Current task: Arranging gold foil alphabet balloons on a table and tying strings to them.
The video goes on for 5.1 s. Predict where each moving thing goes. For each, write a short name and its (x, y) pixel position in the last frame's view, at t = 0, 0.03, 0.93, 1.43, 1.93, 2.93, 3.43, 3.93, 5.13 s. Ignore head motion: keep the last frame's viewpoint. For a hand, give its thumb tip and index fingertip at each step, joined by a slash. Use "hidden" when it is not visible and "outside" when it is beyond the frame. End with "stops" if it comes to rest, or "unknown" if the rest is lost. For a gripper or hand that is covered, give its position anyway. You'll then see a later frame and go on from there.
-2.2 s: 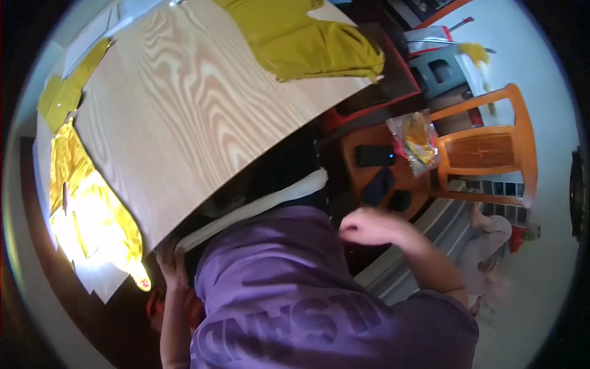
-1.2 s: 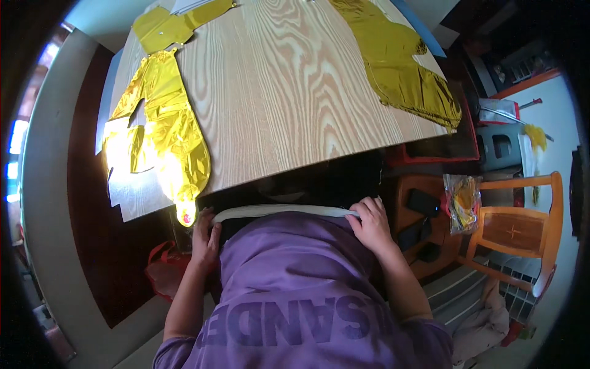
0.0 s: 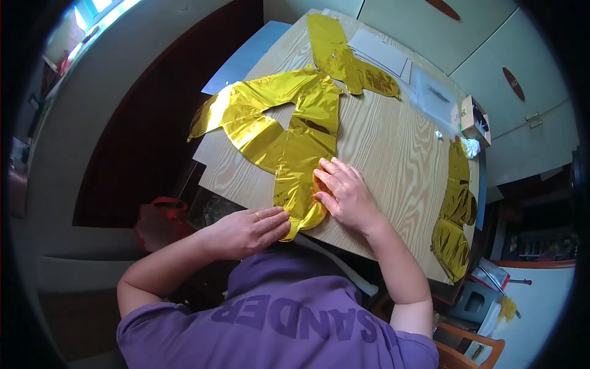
gold foil letter A balloon: (297, 134) (297, 134) (297, 135) (300, 130) (299, 124) (292, 103) (272, 114) (268, 110) (225, 95)
left hand: (270, 240)/(286, 224) (269, 240)/(285, 224) (281, 213)/(277, 210) (279, 188)/(276, 174) (292, 188)/(297, 171) (304, 144)/(292, 127) (265, 118)/(262, 118) (260, 104)/(255, 110) (194, 87)/(197, 92)
right hand: (319, 195)/(320, 173) (319, 195)/(320, 173) (307, 226)/(316, 222) (310, 217)/(328, 211) (304, 207)/(318, 175) (316, 159)/(319, 143) (315, 158)/(319, 142) (309, 129)/(317, 113) (311, 129)/(319, 112)

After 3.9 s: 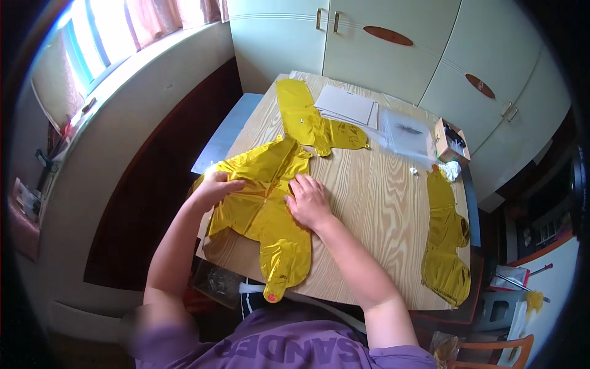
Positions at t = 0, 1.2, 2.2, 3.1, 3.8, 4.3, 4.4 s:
gold foil letter A balloon: (251, 183) (213, 171) (213, 168) (166, 179) (85, 212) (280, 189) (306, 197)
left hand: (240, 181)/(237, 186) (183, 168)/(187, 172) (182, 159)/(185, 166) (116, 172)/(121, 175) (68, 184)/(71, 192) (332, 244)/(329, 220) (368, 258)/(360, 230)
right hand: (287, 197)/(292, 180) (288, 197)/(293, 180) (279, 175)/(290, 156) (283, 173)/(292, 155) (283, 171)/(292, 152) (368, 206)/(356, 210) (389, 216)/(378, 219)

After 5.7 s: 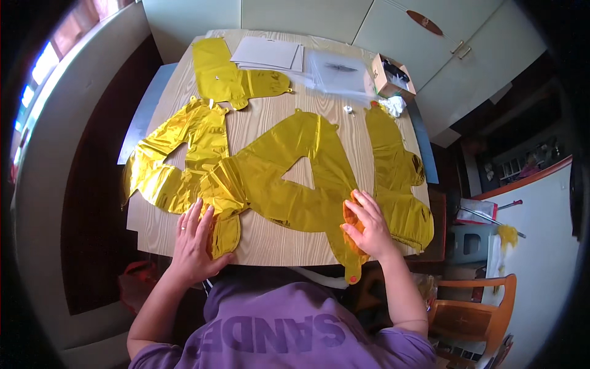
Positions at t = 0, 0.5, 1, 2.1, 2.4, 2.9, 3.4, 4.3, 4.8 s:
white ribbon string: hidden hidden hidden (262, 291) (254, 300) (229, 302) (254, 285) (258, 285) (254, 258)
left hand: (227, 257)/(211, 208) (235, 289)/(240, 266) (245, 267)/(243, 262) (255, 299)/(257, 292) (240, 305)/(247, 300) (221, 296)/(219, 291) (242, 285)/(254, 286) (254, 274)/(260, 277) (252, 268)/(256, 263)
right hand: (346, 225)/(350, 202) (355, 205)/(356, 188) (292, 272)/(294, 267) (266, 294)/(269, 294) (257, 304)/(250, 288) (241, 292)/(243, 292) (262, 281)/(263, 279) (264, 307)/(266, 306) (265, 296)/(271, 295)

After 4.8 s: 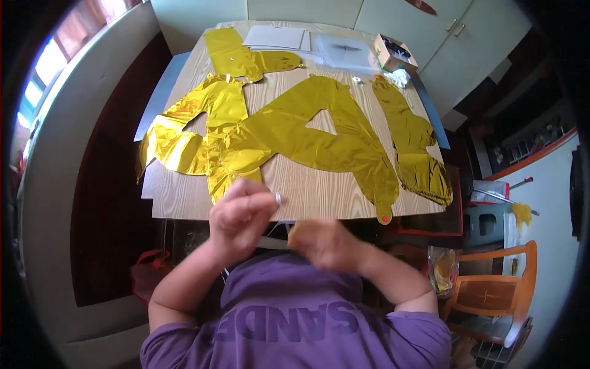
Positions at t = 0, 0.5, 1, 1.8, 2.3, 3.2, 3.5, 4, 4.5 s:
white ribbon string: (278, 199) (304, 225) (311, 220) (285, 178) (310, 225) (316, 215) (306, 204) (299, 196) (288, 187)
left hand: (277, 211)/(282, 200) (293, 232)/(300, 227) (299, 228)/(306, 224) (278, 188)/(283, 180) (298, 235)/(306, 229) (301, 228)/(308, 223) (294, 213)/(300, 213) (294, 204)/(299, 203) (284, 191)/(291, 191)
right hand: (292, 244)/(298, 244) (300, 207)/(301, 207) (305, 209)/(307, 209) (298, 250)/(305, 249) (307, 198)/(310, 197) (316, 215)/(320, 216) (305, 228)/(308, 229) (297, 208)/(302, 209) (292, 216)/(299, 217)

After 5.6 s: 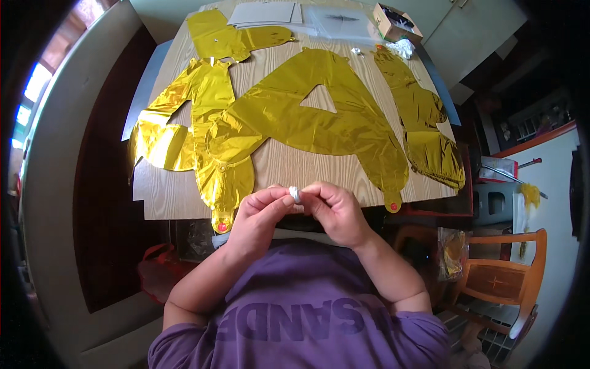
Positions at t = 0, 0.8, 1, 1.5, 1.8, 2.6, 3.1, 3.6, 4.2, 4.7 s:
white ribbon string: (295, 195) (311, 216) (315, 205) (372, 66) (358, 57) (357, 53) stops
white ribbon string: hidden hidden hidden hidden hidden hidden hidden (275, 220) (282, 247) (265, 271)
left hand: (287, 198)/(299, 194) (297, 218)/(311, 214) (297, 198)/(310, 204) (268, 136)/(265, 109) (283, 157)/(273, 130) (216, 153)/(213, 118) (265, 227)/(264, 218) (264, 216)/(265, 216) (284, 265)/(279, 261) (273, 249)/(274, 245)
right hand: (301, 199)/(299, 202) (312, 219)/(311, 204) (315, 211)/(320, 200) (371, 64)/(375, 67) (358, 55)/(363, 58) (351, 138)/(351, 118) (298, 227)/(298, 220) (282, 230)/(284, 224) (292, 258)/(298, 257) (290, 258)/(271, 243)

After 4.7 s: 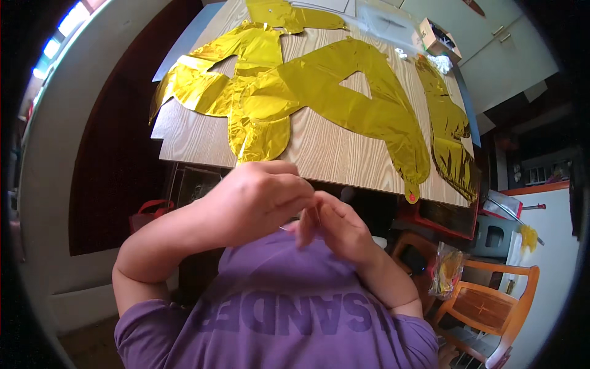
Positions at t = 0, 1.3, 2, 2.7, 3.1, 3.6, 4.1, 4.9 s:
white ribbon string: (288, 227) (318, 206) (310, 187) (316, 192) (321, 204) (321, 203) (315, 191) (308, 177)
left hand: (303, 204)/(305, 200) (305, 218)/(314, 215) (303, 194)/(310, 189) (303, 190)/(309, 190) (311, 210)/(318, 208) (307, 209)/(315, 209) (305, 194)/(309, 193) (301, 187)/(305, 184)
right hand: (318, 217)/(298, 200) (322, 185)/(327, 190) (310, 206)/(316, 205) (316, 216)/(321, 218) (321, 193)/(325, 194) (327, 188)/(333, 187) (313, 228)/(316, 226) (307, 234)/(312, 231)

